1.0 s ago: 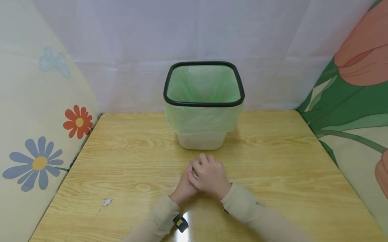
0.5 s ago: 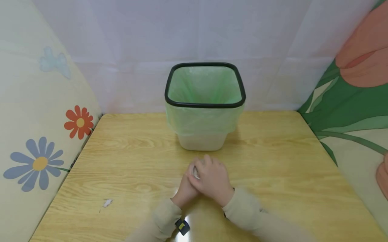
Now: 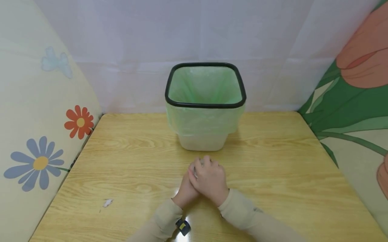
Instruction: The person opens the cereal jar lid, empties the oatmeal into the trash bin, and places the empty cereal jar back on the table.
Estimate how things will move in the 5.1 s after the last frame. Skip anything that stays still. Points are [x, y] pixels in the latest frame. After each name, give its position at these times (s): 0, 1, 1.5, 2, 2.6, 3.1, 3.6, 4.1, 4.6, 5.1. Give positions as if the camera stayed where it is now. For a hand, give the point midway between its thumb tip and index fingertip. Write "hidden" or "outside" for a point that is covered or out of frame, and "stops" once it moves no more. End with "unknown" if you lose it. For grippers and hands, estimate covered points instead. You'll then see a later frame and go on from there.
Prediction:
clear round jar lid: [200, 173] hidden hidden [201, 175] [200, 174] [200, 175] [201, 174] [205, 171] [215, 168] [224, 170]
right hand: [202, 165] [202, 166] [201, 168] [199, 172] [202, 167] [199, 174] [199, 177] [205, 172] [217, 168] [223, 167]

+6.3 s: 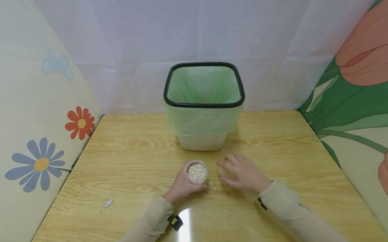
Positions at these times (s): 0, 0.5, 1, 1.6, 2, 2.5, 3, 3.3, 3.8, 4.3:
clear round jar lid: [228, 173] [228, 176] [228, 177] [228, 178] [228, 180] stops
right hand: [227, 172] [227, 174] [228, 174] [228, 176] [227, 180] [227, 181] [227, 181] [227, 182] [228, 183] [230, 177]

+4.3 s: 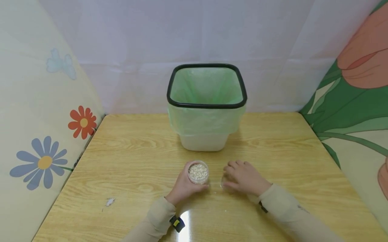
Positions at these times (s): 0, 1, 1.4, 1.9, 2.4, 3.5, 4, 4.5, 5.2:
clear jar of oatmeal: [198, 174] [190, 170] [185, 170] [182, 166] [179, 163] [171, 155] [168, 151] [165, 149] [162, 146]
left hand: [212, 175] [204, 170] [200, 170] [197, 166] [195, 163] [185, 154] [182, 150] [179, 148] [175, 142]
right hand: [232, 178] [239, 160] [240, 157] [241, 154] [244, 147] [247, 134] [249, 127] [252, 117] [252, 101]

